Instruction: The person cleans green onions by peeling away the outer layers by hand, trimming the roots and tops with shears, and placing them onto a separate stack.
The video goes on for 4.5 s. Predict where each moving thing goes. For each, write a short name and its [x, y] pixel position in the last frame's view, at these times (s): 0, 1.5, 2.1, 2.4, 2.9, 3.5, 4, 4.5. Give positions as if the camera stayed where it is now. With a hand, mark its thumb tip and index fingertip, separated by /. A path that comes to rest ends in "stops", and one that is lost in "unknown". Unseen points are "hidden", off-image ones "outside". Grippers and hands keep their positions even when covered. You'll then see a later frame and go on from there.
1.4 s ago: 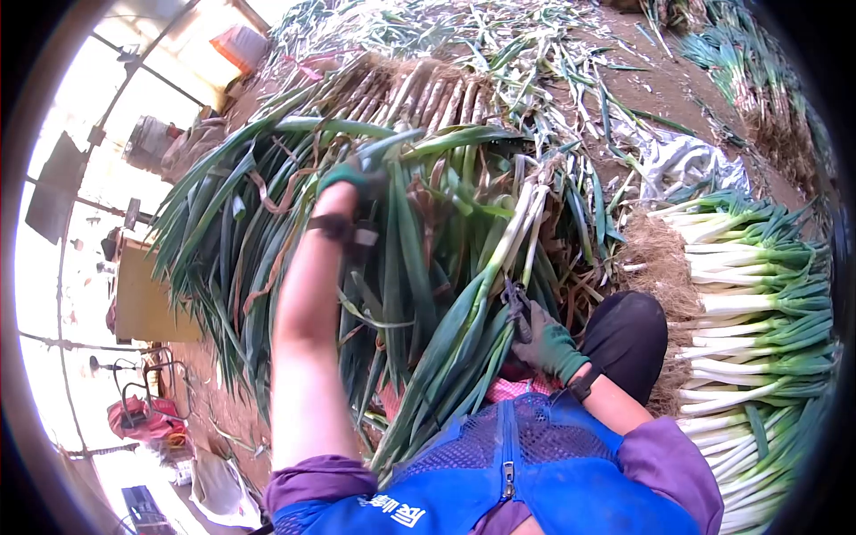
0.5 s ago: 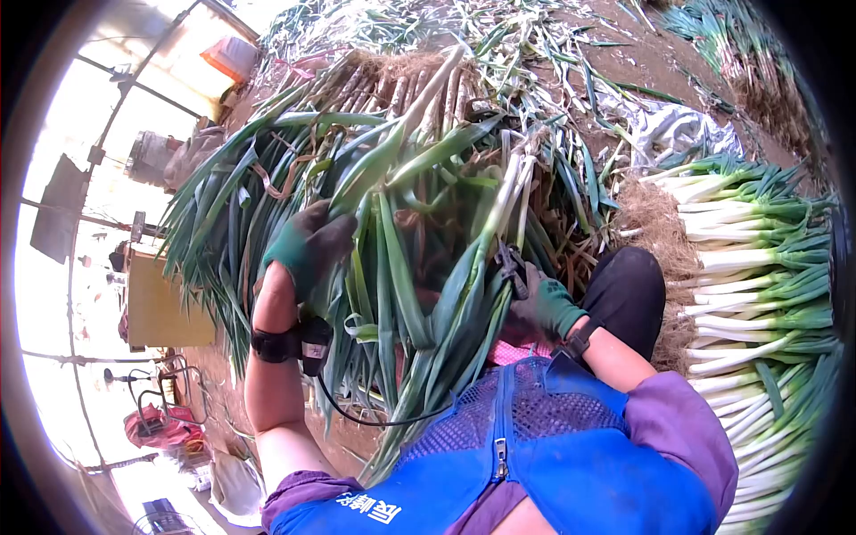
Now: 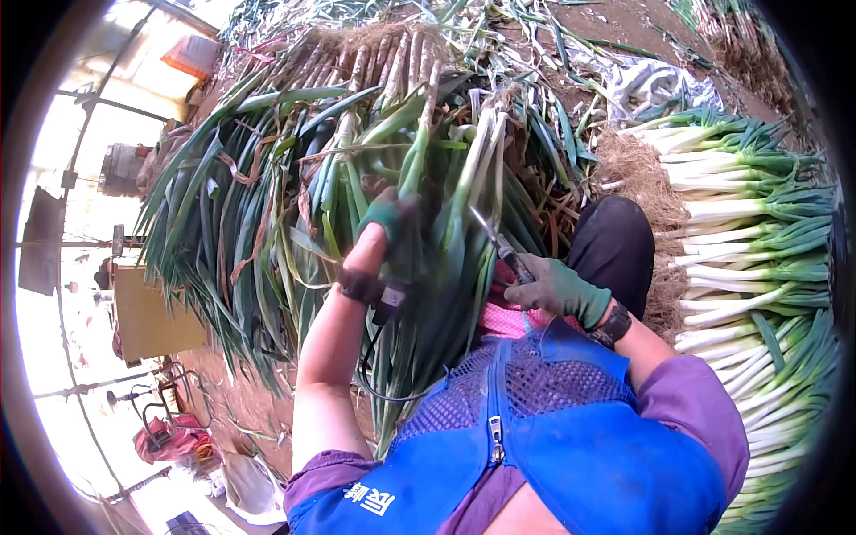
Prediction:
metal-tipped hand tool with hose: [503, 249] [467, 201] [479, 171] [473, 150] [499, 241] [513, 217] [475, 234] [475, 234]
green onion: [411, 181] [431, 207] [452, 227] [454, 224] [486, 209] stops
thick green onion: [344, 150] [344, 150] [344, 150] [344, 150] [339, 148] [396, 169] [422, 178] [418, 177]
left hand: [412, 198]/[408, 198] [435, 226]/[438, 234] [452, 260]/[449, 263] [454, 266]/[449, 266] [357, 165]/[322, 139] [409, 180]/[381, 166] [423, 188]/[409, 178] [406, 174]/[396, 173]
right hand: [511, 295]/[519, 278] [475, 243]/[475, 213] [479, 210]/[492, 203] [476, 188]/[482, 181] [505, 286]/[511, 259] [503, 256]/[510, 241] [484, 278]/[491, 256] [482, 278]/[489, 259]

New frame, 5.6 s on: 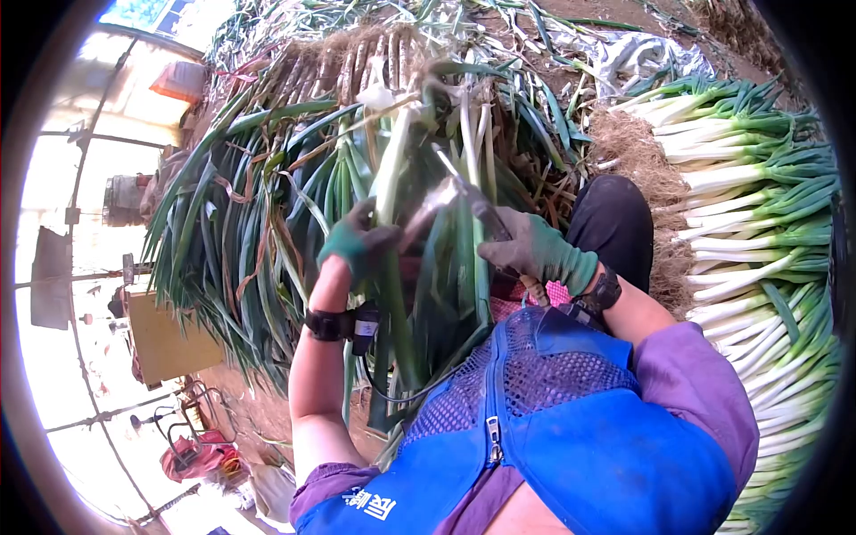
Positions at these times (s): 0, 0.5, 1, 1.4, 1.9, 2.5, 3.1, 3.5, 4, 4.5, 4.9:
metal-tipped hand tool with hose: [479, 203] [447, 151] [455, 159] [527, 166] hidden hidden hidden hidden hidden hidden hidden
green onion: [479, 230] [479, 230] [479, 230] [479, 230] [463, 192] [437, 214] [309, 274] [321, 303] [202, 274] [367, 235] [254, 239]
thick green onion: [384, 207] [406, 224] [405, 225] [360, 214] [417, 201] [313, 248] [304, 257] [292, 253] [182, 280] [356, 197] [226, 234]
green onion: hidden hidden hidden hidden hidden hidden hidden [430, 246] [459, 200] [421, 192] [267, 251]
green onion: hidden hidden hidden hidden hidden hidden hidden hidden [473, 224] [473, 224] [466, 184]
left hand: [396, 227]/[379, 200] [420, 250]/[403, 237] [411, 242]/[402, 227] [376, 222]/[376, 218] [421, 215]/[416, 206] [332, 266]/[332, 251] [324, 278]/[357, 229] [308, 256]/[337, 222] [177, 241]/[190, 221] [373, 186]/[382, 193] [230, 201]/[240, 193]
right hand: [482, 251]/[491, 234] [449, 194]/[465, 189] [454, 195]/[464, 192] [515, 190]/[535, 179] [453, 184]/[450, 184] [413, 163]/[407, 160] [286, 176]/[277, 166] [318, 226]/[301, 210] [452, 187]/[452, 186] [414, 156]/[411, 161] [463, 146]/[449, 157]

